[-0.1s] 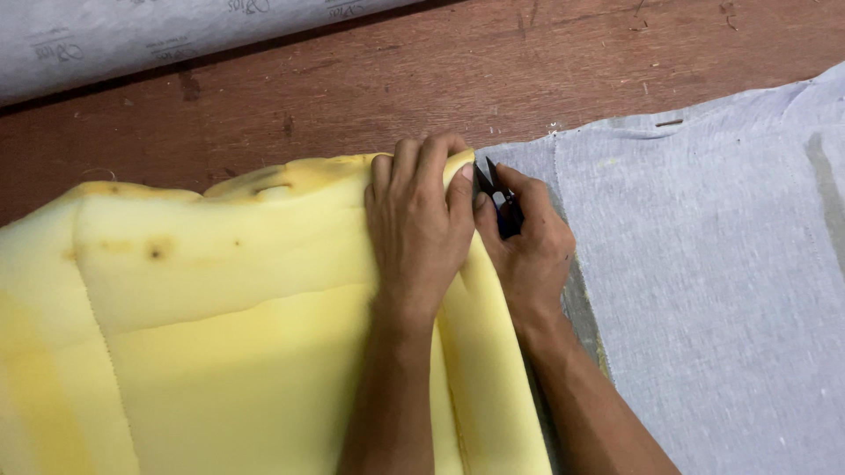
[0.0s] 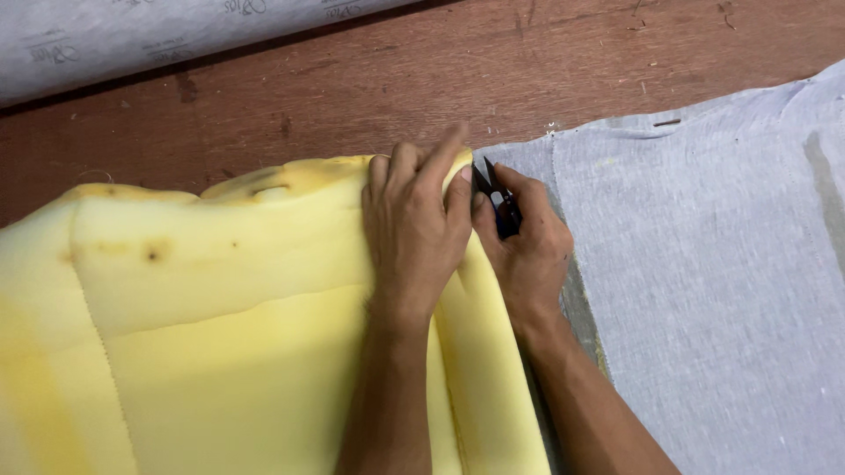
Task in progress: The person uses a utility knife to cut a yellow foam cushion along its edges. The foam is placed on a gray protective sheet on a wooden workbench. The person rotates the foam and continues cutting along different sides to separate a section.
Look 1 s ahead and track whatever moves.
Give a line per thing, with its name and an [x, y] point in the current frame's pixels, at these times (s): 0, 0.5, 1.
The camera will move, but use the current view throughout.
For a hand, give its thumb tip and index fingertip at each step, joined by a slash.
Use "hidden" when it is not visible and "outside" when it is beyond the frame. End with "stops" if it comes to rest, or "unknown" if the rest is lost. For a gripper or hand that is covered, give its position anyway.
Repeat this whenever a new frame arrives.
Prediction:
left hand: [466, 172]/[458, 130] [467, 170]/[451, 159] [452, 167]/[436, 157]

